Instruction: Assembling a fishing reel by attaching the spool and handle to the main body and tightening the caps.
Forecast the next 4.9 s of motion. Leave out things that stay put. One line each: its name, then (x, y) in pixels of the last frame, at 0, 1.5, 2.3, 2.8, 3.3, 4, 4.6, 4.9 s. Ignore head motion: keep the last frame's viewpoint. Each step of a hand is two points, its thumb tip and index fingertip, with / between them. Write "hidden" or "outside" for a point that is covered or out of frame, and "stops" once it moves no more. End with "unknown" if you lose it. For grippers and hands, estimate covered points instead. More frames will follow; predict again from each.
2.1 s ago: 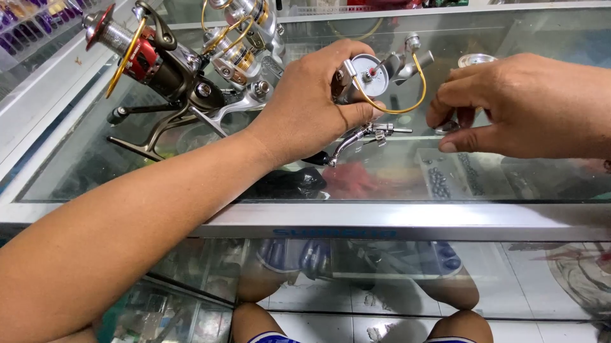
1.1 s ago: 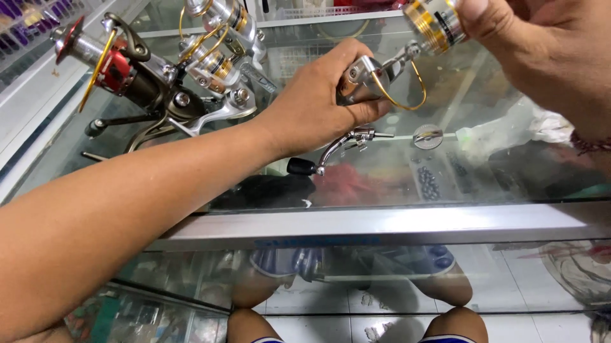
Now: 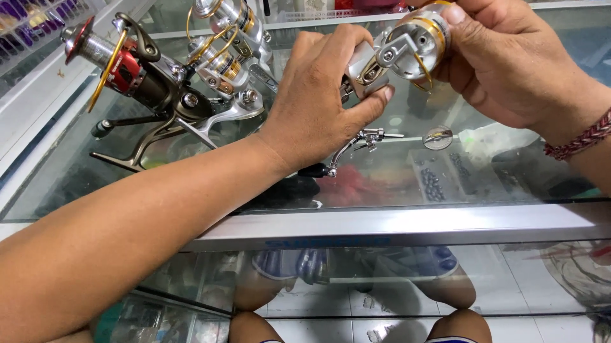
silver reel body with gold bail: (368, 70) (356, 90) (353, 85) (357, 89) (356, 89) (354, 84) (353, 88) (353, 91)
silver and gold spool: (427, 40) (397, 80) (387, 85) (389, 87) (383, 90) (385, 88) (383, 93) (384, 95)
left hand: (385, 94)/(369, 59) (370, 128)/(376, 71) (365, 126)/(383, 69) (367, 124)/(386, 78) (381, 126)/(395, 70) (384, 119)/(379, 88) (381, 129)/(386, 68) (379, 132)/(385, 70)
right hand: (450, 15)/(409, 16) (411, 114)/(405, 33) (418, 111)/(393, 54) (397, 103)/(436, 86) (398, 166)/(389, 147) (466, 125)/(453, 119) (439, 141)/(420, 128) (441, 148)/(422, 132)

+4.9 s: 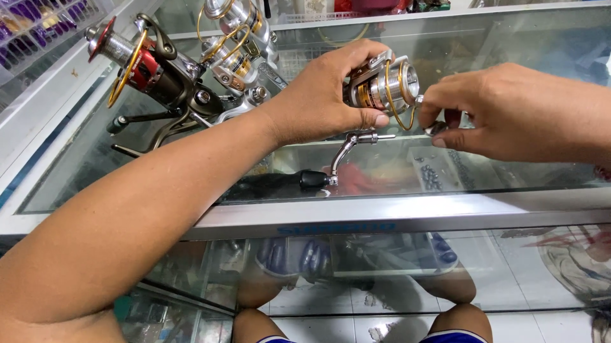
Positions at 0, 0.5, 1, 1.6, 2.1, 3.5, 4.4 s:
round silver drag knob: (436, 128) (419, 76) (416, 78) (411, 80) (409, 81) (412, 79) (415, 81)
left hand: (386, 124)/(391, 66) (386, 122)/(385, 78) (387, 124)/(386, 76) (388, 122)/(383, 76) (387, 123)/(379, 83) (387, 123)/(378, 80) (389, 124)/(385, 80)
right hand: (443, 140)/(425, 126) (426, 95)/(432, 75) (429, 90)/(428, 84) (423, 81)/(421, 73) (423, 84)/(418, 78) (415, 71)/(459, 86) (432, 68)/(429, 70)

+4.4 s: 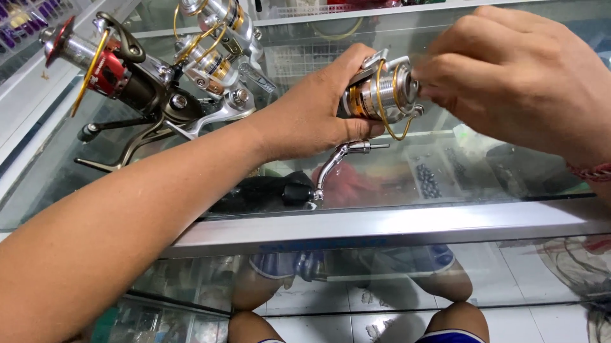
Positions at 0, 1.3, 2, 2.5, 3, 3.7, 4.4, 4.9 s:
round silver drag knob: (411, 86) (411, 91) (413, 95) (411, 97) (410, 91) (415, 93) (415, 98) (413, 92)
crumpled white tissue: hidden hidden hidden hidden hidden (536, 79) (473, 97) (430, 93)
left hand: (383, 132)/(378, 84) (383, 138)/(382, 87) (379, 143)/(383, 89) (381, 144)/(384, 91) (377, 142)/(384, 87) (392, 140)/(384, 93) (390, 141)/(396, 81) (389, 135)/(385, 89)
right hand: (430, 70)/(427, 73) (418, 85)/(447, 97) (429, 87)/(423, 72) (427, 86)/(427, 80) (424, 89)/(433, 84) (515, 91)/(509, 68) (427, 97)/(432, 91) (420, 105)/(423, 81)

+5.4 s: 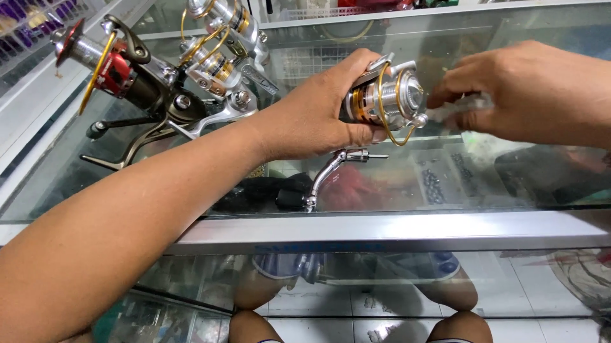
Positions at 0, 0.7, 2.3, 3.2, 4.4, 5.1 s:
silver reel body with gold bail: (357, 99) (350, 98) (348, 98) (338, 79) (351, 72) (386, 83)
silver and gold spool: (393, 98) (376, 101) (382, 97) (361, 58) (367, 48) (398, 59)
round silver drag knob: (413, 94) hidden (402, 92) (375, 38) (375, 25) (407, 35)
crumpled white tissue: (458, 108) (396, 88) (425, 113) (433, 61) (368, 107) (368, 107)
left hand: (386, 138)/(384, 89) (381, 136)/(372, 91) (381, 137)/(373, 91) (376, 101)/(351, 62) (381, 91)/(378, 30) (403, 117)/(411, 27)
right hand: (447, 126)/(435, 87) (400, 98)/(399, 94) (435, 93)/(434, 85) (413, 63)/(418, 49) (379, 124)/(382, 25) (355, 119)/(365, 43)

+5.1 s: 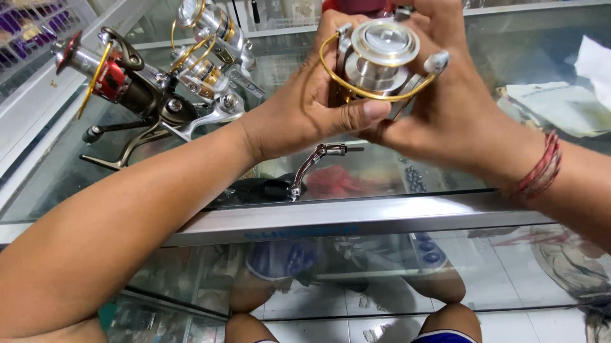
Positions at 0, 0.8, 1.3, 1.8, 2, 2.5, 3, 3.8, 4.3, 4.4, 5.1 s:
silver reel body with gold bail: (370, 80) (391, 76) (403, 69) (409, 67) (404, 68) (407, 62) (392, 74) (359, 80) (306, 59) (308, 61) (332, 85)
silver and gold spool: (380, 59) (391, 44) (403, 33) (407, 31) (409, 31) (415, 30) (400, 44) (379, 63) (313, 38) (312, 42) (344, 77)
round silver drag knob: (387, 38) (392, 26) hidden hidden hidden hidden hidden (391, 58) (319, 28) (317, 35) (353, 73)
crumpled white tissue: (356, 101) (356, 101) (356, 101) (356, 101) (356, 101) (356, 101) (356, 101) (356, 101) (356, 101) (356, 101) (391, 117)
left hand: (386, 109)/(390, 31) (327, 69)/outside (392, 79)/(385, 60) (394, 77)/(398, 59) (400, 82)/(397, 69) (371, 55)/(346, 37) (386, 112)/(382, 21) (369, 103)/(379, 37) (327, 85)/(322, 13) (326, 87)/(316, 25) (327, 116)/(356, 61)
right hand: (344, 114)/(351, 45) (371, 97)/(377, 35) (383, 89)/(394, 62) (396, 91)/(401, 62) (397, 92)/(405, 66) (364, 78)/(389, 61) (356, 101)/(365, 74) (391, 111)/outside (438, 48)/(427, 49) (406, 86)/(392, 82) (380, 131)/(370, 117)

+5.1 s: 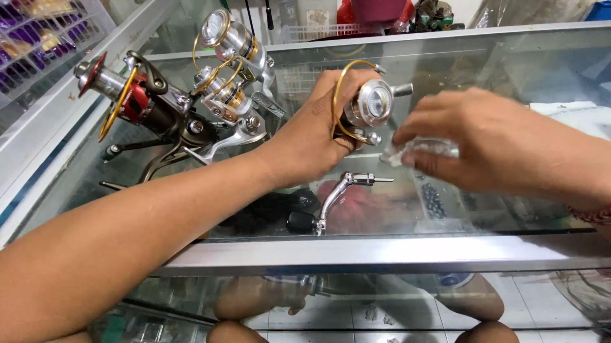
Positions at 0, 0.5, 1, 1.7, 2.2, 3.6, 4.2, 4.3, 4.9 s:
silver reel body with gold bail: (355, 112) (362, 117) stops
silver and gold spool: (368, 105) (380, 112) stops
round silver drag knob: (378, 101) (386, 109) (391, 113) (395, 113) (393, 112) (389, 118) (391, 114) stops
crumpled white tissue: (420, 151) (418, 153) (418, 153) (418, 153) (418, 153) (420, 117) (442, 141) (438, 133) (430, 133)
left hand: (349, 142)/(382, 89) (355, 146)/(389, 90) (353, 150)/(390, 97) (351, 149)/(393, 98) (353, 150)/(392, 98) (362, 152)/(391, 97) (353, 150)/(387, 96) (354, 150)/(387, 95) (348, 151)/(388, 96)
right hand: (405, 161)/(394, 146) (416, 113)/(387, 119) (394, 118)/(417, 117) (468, 135)/(463, 128) (439, 117)/(430, 113) (391, 111)/(388, 104) (418, 158)/(412, 137) (435, 121)/(422, 114) (451, 128)/(437, 118)

